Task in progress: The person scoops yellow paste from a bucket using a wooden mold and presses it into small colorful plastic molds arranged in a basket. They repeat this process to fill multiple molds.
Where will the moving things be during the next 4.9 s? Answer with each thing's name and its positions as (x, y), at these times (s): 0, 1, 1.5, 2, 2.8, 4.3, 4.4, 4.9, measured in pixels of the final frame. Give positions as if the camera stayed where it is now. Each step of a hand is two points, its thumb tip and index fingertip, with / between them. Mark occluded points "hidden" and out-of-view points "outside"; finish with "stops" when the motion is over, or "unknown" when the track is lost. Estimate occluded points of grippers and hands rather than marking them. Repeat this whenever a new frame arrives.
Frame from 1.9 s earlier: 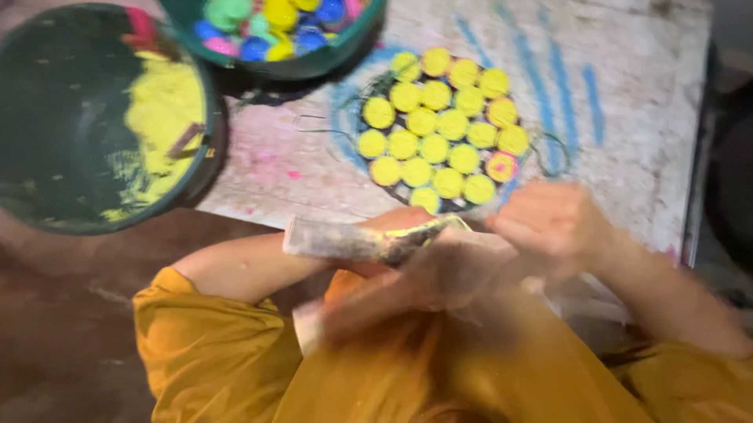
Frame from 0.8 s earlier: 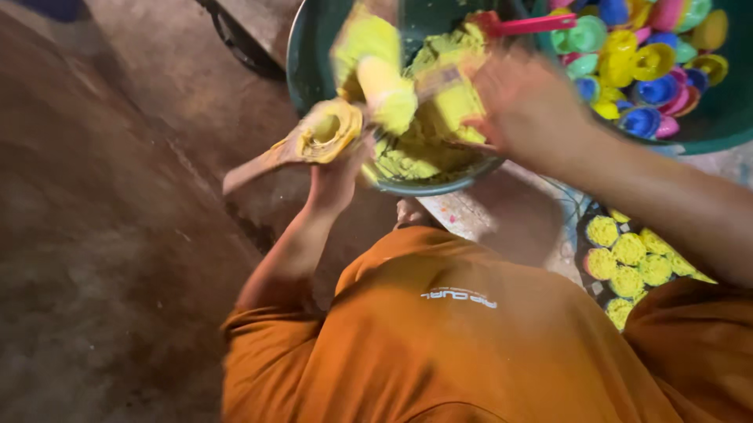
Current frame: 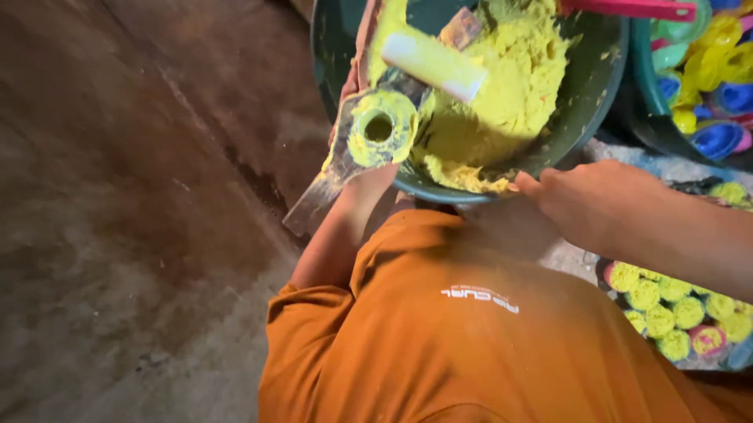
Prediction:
wooden press with brass tube: (379, 123) (425, 68) (404, 43) (417, 33) (428, 19) (439, 78) (456, 74) (437, 72)
wooden spatula: (500, 184) (595, 73) (570, 75) (503, 103) (498, 97) (548, 90) (550, 96) (568, 79)
left hand: (361, 102)/(359, 59) (444, 63)/outside (437, 50)/outside (436, 39)/outside outside (450, 82)/outside (468, 95)/(466, 3) (442, 73)/(441, 2)
right hand: (558, 201)/(525, 178) (691, 101)/(642, 65) (634, 116)/(587, 70) (537, 139)/(527, 103) (519, 124)/(515, 91) (631, 143)/(627, 127) (551, 128)/(546, 102) (653, 126)/(622, 106)

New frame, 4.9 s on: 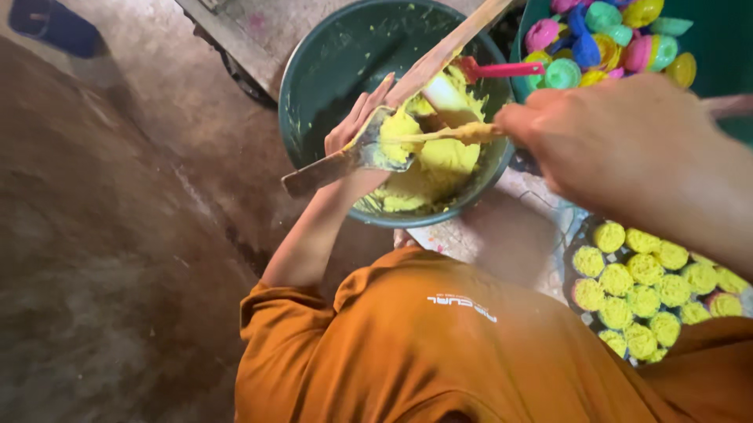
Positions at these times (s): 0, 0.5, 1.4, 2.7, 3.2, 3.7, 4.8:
wooden press with brass tube: (391, 135) (331, 111) (335, 72) outside outside outside outside
wooden spatula: (488, 132) (484, 125) (437, 155) (512, 215) stops
left hand: (396, 136)/(385, 87) (354, 111)/(335, 82) (347, 91)/(328, 36) outside outside outside unknown
right hand: (542, 155)/(520, 144) (511, 157)/(495, 130) (447, 166)/(435, 139) outside outside outside outside

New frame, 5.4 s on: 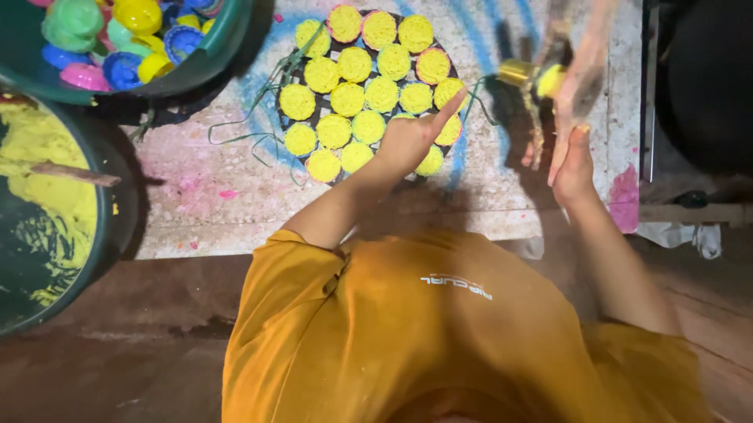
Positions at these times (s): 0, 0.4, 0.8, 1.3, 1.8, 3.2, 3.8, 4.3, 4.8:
wooden press with brass tube: (555, 82) (562, 87) (543, 71) (522, 96) stops
blue plastic mold: hidden hidden hidden hidden (226, 17) (292, 110) stops
blue plastic mold: hidden hidden hidden hidden (94, 99) (290, 172) (300, 157) stops
green plastic mold: hidden hidden hidden hidden (73, 65) (326, 145) stops
yellow plastic mold: hidden hidden hidden hidden (209, 25) (302, 55) stops
left hand: (426, 128)/(456, 89) (369, 160)/(369, 106) (134, 248)/(102, 194) (136, 85)/(147, 57) (90, 77)/(88, 42) (289, 156)/(287, 150) (256, 96)/(249, 74) (244, 112)/(236, 94) (217, 188)/(211, 162)
right hand: (585, 127)/(539, 120) (546, 133)/(569, 140) (518, 108)/(566, 98) (181, 63)/(154, 54) (237, 26)/outside (333, 133)/(335, 124) (306, 50)/(294, 37) outside (249, 1)/outside

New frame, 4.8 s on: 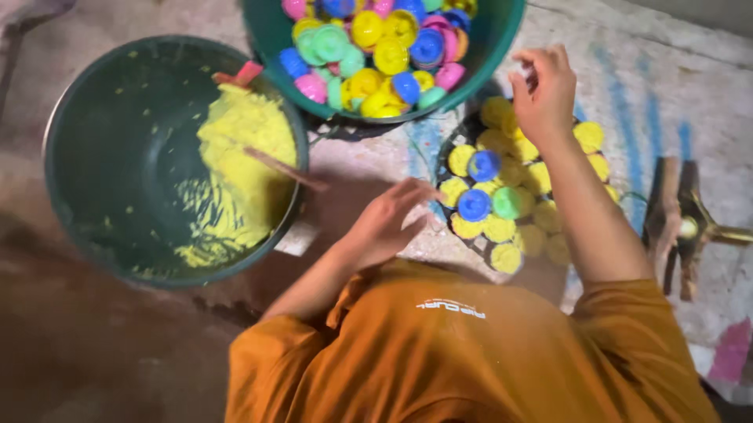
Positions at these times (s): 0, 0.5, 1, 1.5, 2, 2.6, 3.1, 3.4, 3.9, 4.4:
blue plastic mold: hidden hidden hidden (502, 50) (525, 146) (521, 159) stops
pink plastic mold: hidden hidden hidden (525, 46) (544, 147) (555, 117) stops
green plastic mold: hidden hidden hidden (524, 51) (529, 144) (560, 140) (546, 147) stops
blue plastic mold: hidden hidden hidden (534, 52) (534, 144) (573, 140) (536, 190) (533, 188) stops
yellow plastic mold: hidden hidden hidden hidden (382, 48) (368, 17) (520, 177) (550, 211) (518, 258) (515, 235)
green plastic mold: hidden hidden hidden hidden hidden (383, 48) (517, 192) (542, 218) (566, 232) (544, 223)
left hand: (428, 209)/(440, 187) (338, 22)/(343, 18) (381, 82)/(399, 20) (382, 79)/(391, 41) (367, 60)/(369, 30) (365, 29)/(366, 20) (494, 169)/(503, 154) (526, 202)/(537, 187) (493, 233)/(484, 230) (505, 214)/(504, 203)
right hand: (510, 74)/(513, 61) (442, 44)/(436, 5) (420, 89)/(407, 42) (500, 88)/(505, 57) (523, 160)/(547, 121) (545, 156)/(582, 117) (514, 203)/(562, 169) (556, 210)/(538, 195) (553, 248)/(555, 241) (538, 234)/(534, 216)

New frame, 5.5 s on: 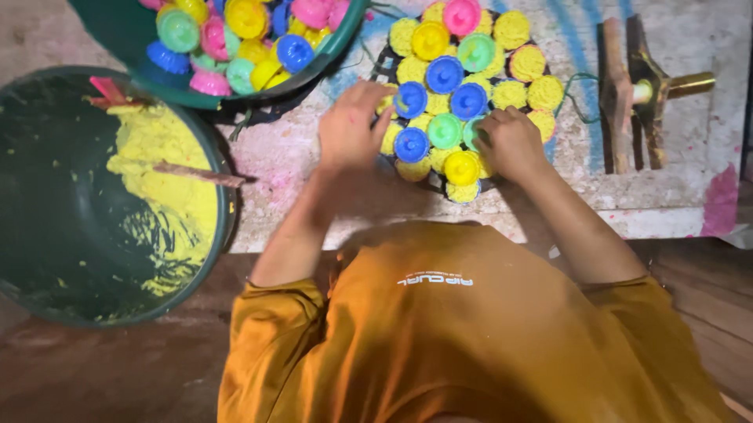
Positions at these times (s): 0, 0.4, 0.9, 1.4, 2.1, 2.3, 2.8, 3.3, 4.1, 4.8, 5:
blue plastic mold: hidden hidden hidden outside (484, 134) (482, 163) stops
blue plastic mold: hidden hidden hidden outside (490, 132) (500, 108) (492, 133) stops
blue plastic mold: hidden hidden hidden outside (496, 131) (509, 104) (473, 83) stops
blue plastic mold: hidden hidden hidden hidden outside outside (374, 62) (453, 112) (511, 82) (518, 77) (518, 77)
green plastic mold: hidden hidden hidden hidden outside outside (340, 48) (427, 86) (415, 137) (483, 156) (505, 136)
blue plastic mold: hidden hidden hidden hidden outside outside (341, 80) (421, 106) (409, 151) (470, 163) (507, 138)
pink plastic mold: hidden hidden hidden hidden outside outside (344, 86) (420, 112) (409, 156) (466, 170) (522, 140)
yellow plastic mold: hidden hidden hidden hidden (133, 2) (178, 10) (342, 100) (415, 124) (404, 167) (439, 185) (435, 187)
left hand: (391, 108)/(392, 90) (285, 23)/outside (286, 53)/outside (227, 2)/outside outside outside (311, 56)/(339, 37) (402, 81)/(438, 89) (401, 124)/(422, 127) (458, 175)/(465, 151) (447, 167)/(462, 153)
right hand: (478, 146)/(481, 134) (386, 38)/(377, 17) (299, 14)/outside outside (507, 122)/(507, 112) (514, 107)/(518, 101) (489, 77)/(493, 67) (439, 141)/(455, 83) (497, 98)/(507, 77) (476, 184)/(479, 152) (528, 138)/(526, 121)

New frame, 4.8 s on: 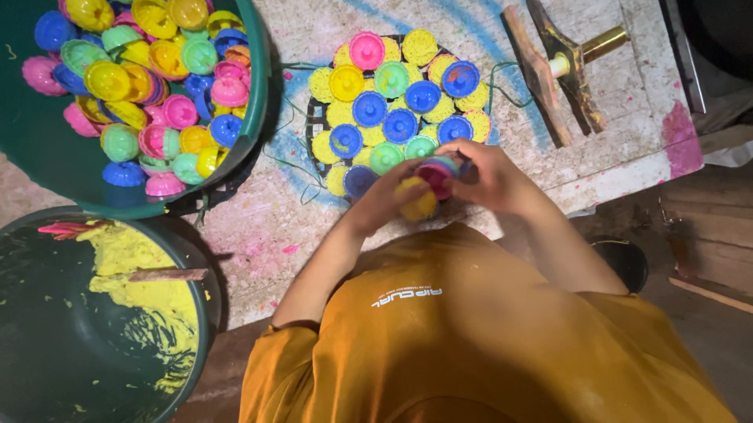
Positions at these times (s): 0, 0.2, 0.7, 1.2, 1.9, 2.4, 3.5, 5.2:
wooden press with brass tube: (557, 66) (557, 66) (557, 66) (557, 66) (557, 66) (551, 69) (397, 145) (394, 122)
green plastic mold: (445, 163) (463, 136) (471, 108) (472, 104) stops
blue plastic mold: (439, 170) (469, 135) (481, 100) (394, 63) (424, 62) (424, 62) hidden hidden
pink plastic mold: (433, 180) (480, 135) (488, 96) (379, 64) hidden hidden hidden hidden
yellow plastic mold: (415, 199) (412, 203) (363, 205) (149, 173) (150, 157) (150, 157) hidden hidden
left hand: (427, 186)/(429, 162) (412, 183)/(426, 165) (354, 184)/(368, 161) (151, 157)/(116, 146) (339, 180)/(336, 165) (432, 155)/(405, 108) (312, 106)/(337, 105) unknown
right hand: (446, 191)/(441, 160) (485, 132)/(479, 116) (488, 83)/(488, 75) (383, 52)/(378, 38) (422, 107)/(419, 95) (520, 95)/(561, 43) (467, 115)/(491, 154) (449, 108)/(482, 132)

